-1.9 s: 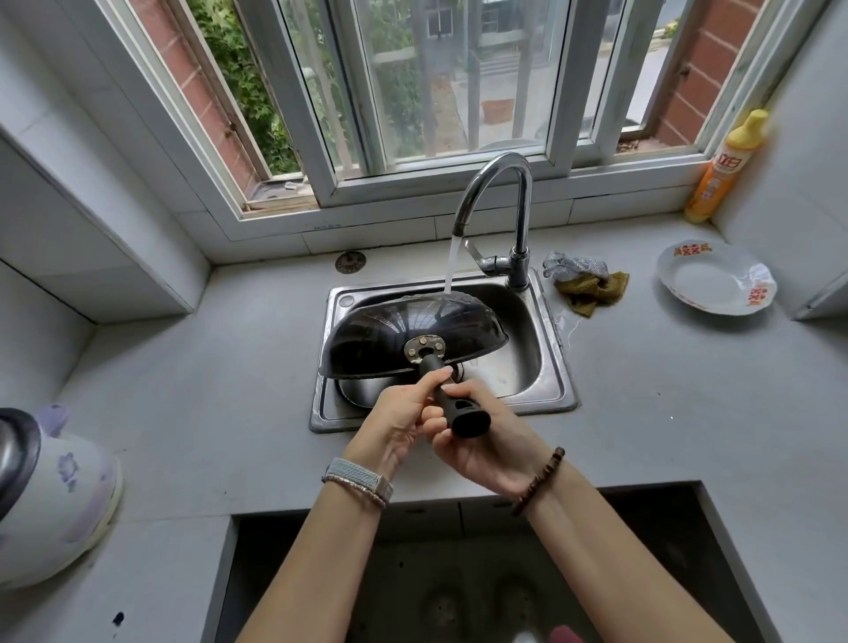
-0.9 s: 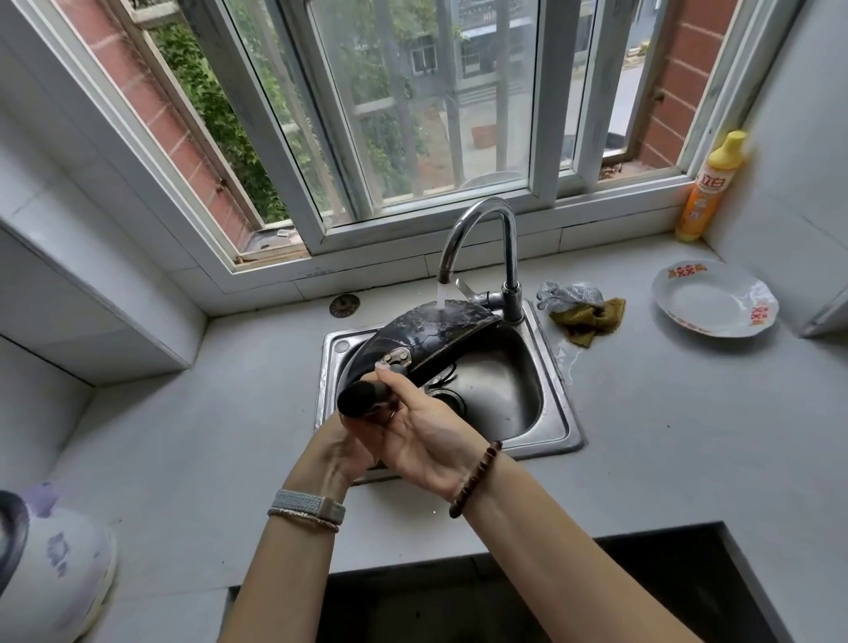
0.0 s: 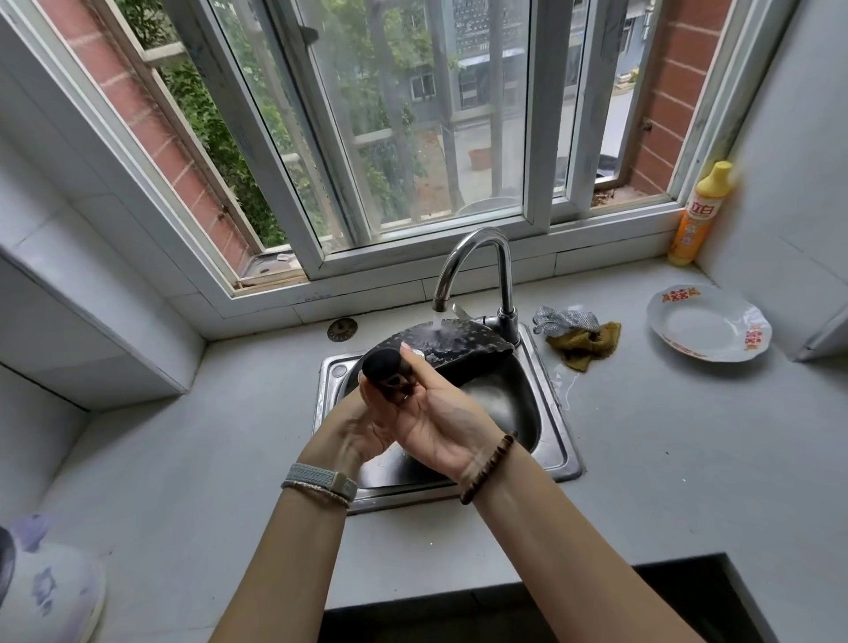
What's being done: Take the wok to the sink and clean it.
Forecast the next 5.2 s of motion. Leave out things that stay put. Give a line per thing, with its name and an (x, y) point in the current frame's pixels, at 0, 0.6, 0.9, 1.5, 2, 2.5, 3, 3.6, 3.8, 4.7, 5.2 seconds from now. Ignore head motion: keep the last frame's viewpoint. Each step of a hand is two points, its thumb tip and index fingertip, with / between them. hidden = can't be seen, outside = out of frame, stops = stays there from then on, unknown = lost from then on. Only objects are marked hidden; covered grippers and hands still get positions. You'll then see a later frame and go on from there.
black wok with long handle: (435, 349) (427, 359) (410, 384) (415, 424) (424, 466) (438, 480) (432, 476) (432, 466) (433, 463) (431, 468) (429, 471)
left hand: (393, 364)/(409, 384) (394, 382)/(406, 399) (386, 417)/(401, 432) (411, 464)/(429, 486) (451, 521)/(462, 546) (485, 577)/(497, 595) (487, 594)/(487, 601) (491, 619)/(494, 627) (491, 618)/(496, 633) (490, 607)/(496, 633) (486, 585)/(487, 611)
right hand: (394, 343)/(372, 352) (382, 365)/(359, 382) (361, 419)/(350, 420) (386, 497)/(364, 512) (428, 578)/(405, 574) outside/(445, 638) (456, 641)/(461, 636) outside outside outside (451, 637)/outside

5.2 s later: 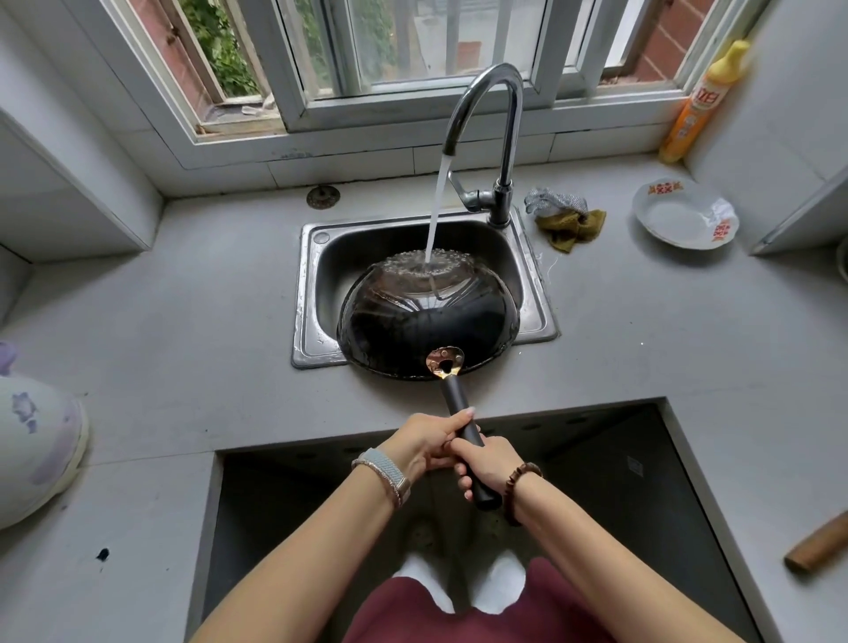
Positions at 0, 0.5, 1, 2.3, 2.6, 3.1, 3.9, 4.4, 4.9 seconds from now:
black wok with long handle: (428, 316) (416, 299) (423, 260) (466, 217) (462, 223) (434, 238) (344, 244) (268, 205) (285, 200)
left hand: (474, 409)/(470, 434) (466, 385)/(457, 410) (493, 322)/(466, 354) (553, 264)/(526, 287) (542, 273)/(519, 299) (486, 300)/(467, 325) (418, 325)/(386, 362) (393, 300)/(370, 347) (385, 305)/(380, 339)
right hand: (445, 443)/(448, 450) (433, 420)/(438, 425) (451, 355)/(469, 359) unknown

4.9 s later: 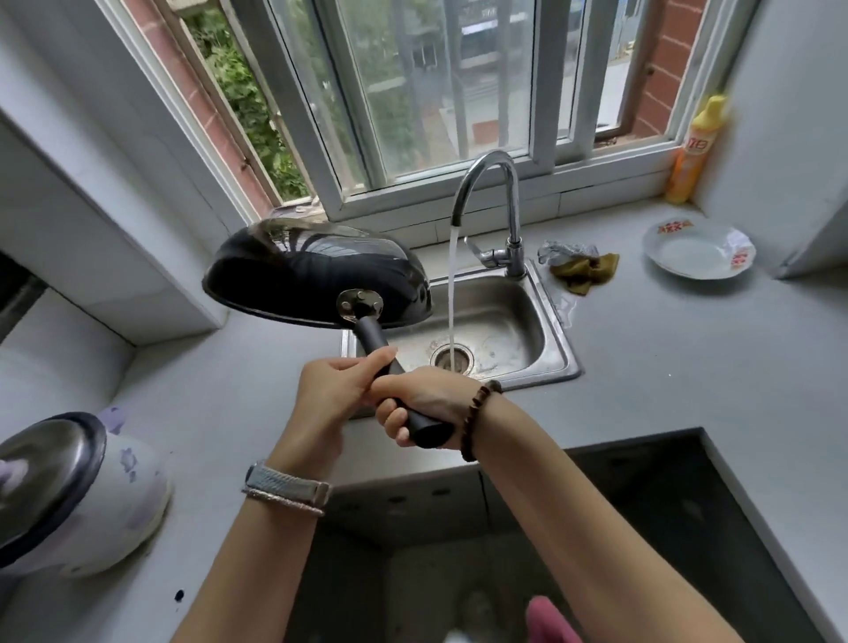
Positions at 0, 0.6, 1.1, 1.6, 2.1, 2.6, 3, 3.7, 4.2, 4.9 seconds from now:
black wok with long handle: (319, 276) (322, 257) (326, 262) (330, 271) (327, 252) (320, 225) (322, 241) (330, 299) (418, 325) (465, 338)
left hand: (398, 348)/(396, 375) (395, 335)/(394, 363) (400, 339)/(396, 366) (404, 345)/(399, 373) (402, 332)/(398, 357) (410, 321)/(398, 357) (405, 312)/(391, 321) (395, 373)/(391, 381) (466, 411)/(466, 417) (505, 426)/(501, 429)
right hand: (365, 394)/(345, 385) (364, 388)/(353, 382) (370, 387)/(345, 379) (377, 393)/(364, 388) (372, 377)/(355, 371) (374, 366)/(395, 368) unknown

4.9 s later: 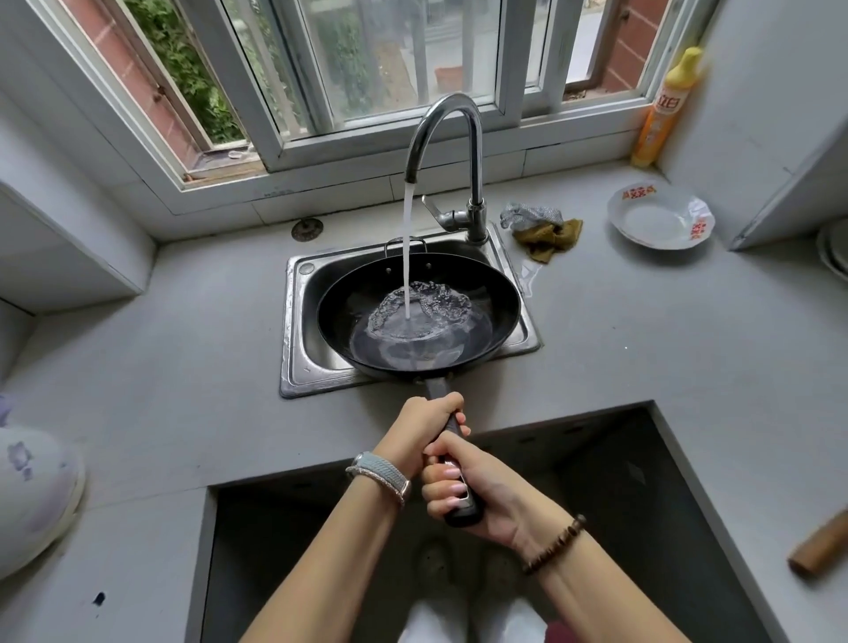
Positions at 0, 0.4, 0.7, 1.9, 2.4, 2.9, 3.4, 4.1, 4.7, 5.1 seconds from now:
black wok with long handle: (419, 314) (414, 316) (412, 316) (414, 322) (414, 321) (413, 321) (414, 323) (412, 323) (410, 321) (394, 309)
left hand: (462, 408)/(457, 413) (458, 405)/(453, 410) (453, 367)/(447, 372) (483, 436)/(482, 447) (480, 428)/(479, 441) (481, 427)/(479, 441) (477, 423)/(474, 439) (475, 415)/(473, 431) (472, 432)/(470, 447) (462, 411)/(461, 431)
right hand: (424, 454)/(441, 458) (416, 450)/(431, 454) (414, 395)/(432, 402) (452, 503)/(469, 505) (445, 490)/(464, 499) (449, 492)/(464, 497) (437, 489)/(453, 497) (438, 466)/(447, 471) (443, 483)/(447, 487) (425, 454)/(445, 451)

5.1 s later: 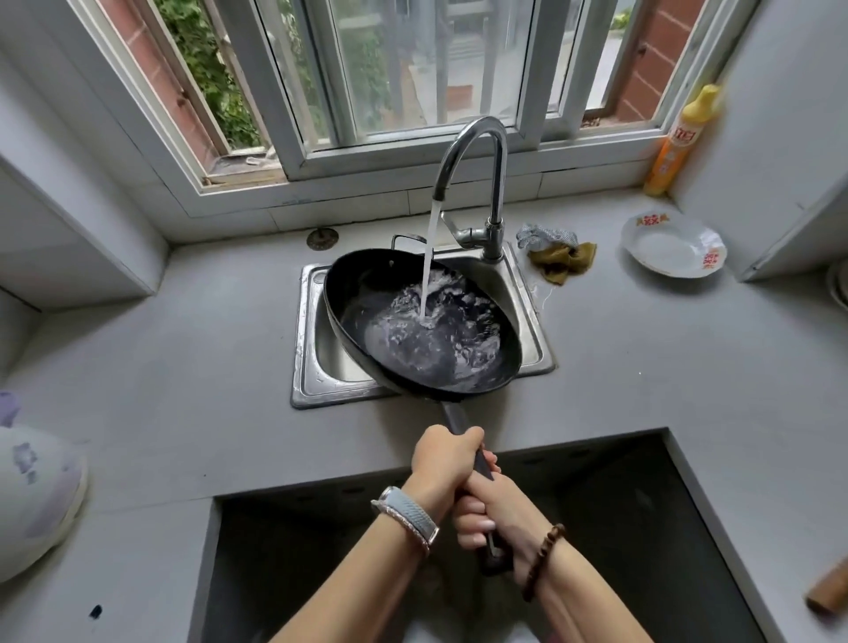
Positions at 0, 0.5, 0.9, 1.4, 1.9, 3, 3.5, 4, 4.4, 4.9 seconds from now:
black wok with long handle: (421, 326) (380, 292) (414, 293) (390, 291) (357, 274) (306, 215) (308, 228) (303, 225) (306, 225) (311, 218)
left hand: (486, 433)/(483, 453) (448, 398)/(451, 416) (475, 399)/(471, 407) (454, 396)/(458, 420) (408, 381)/(408, 406) (360, 372)/(352, 397) (355, 378)/(338, 400) (347, 377)/(329, 397) (347, 377)/(328, 397) (351, 378)/(337, 400)
right hand: (449, 476)/(471, 473) (417, 450)/(422, 431) (454, 453)/(457, 452) (428, 443)/(444, 425) (380, 412)/(410, 423) (366, 426)/(395, 455) (355, 423)/(388, 475) (353, 425)/(384, 477) (346, 422)/(381, 479) (357, 428)/(387, 477)

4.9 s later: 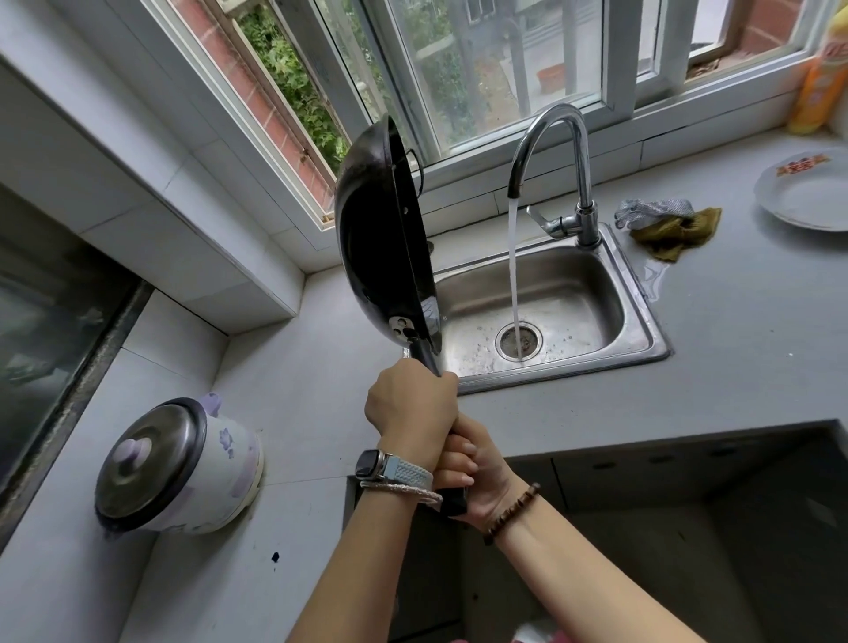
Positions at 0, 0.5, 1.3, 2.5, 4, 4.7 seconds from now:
black wok with long handle: (388, 239) (383, 238) (377, 227) (412, 215) (303, 316) (307, 314)
left hand: (437, 370)/(427, 390) (434, 369)/(423, 393) (427, 362)/(415, 380) (452, 364)/(443, 390) (366, 370)/(362, 390) (366, 375)/(362, 389)
right hand: (433, 407)/(466, 452) (430, 405)/(463, 450) (428, 404)/(460, 443) (474, 411)/(501, 459) (345, 423)/(342, 412) (344, 421)/(343, 414)

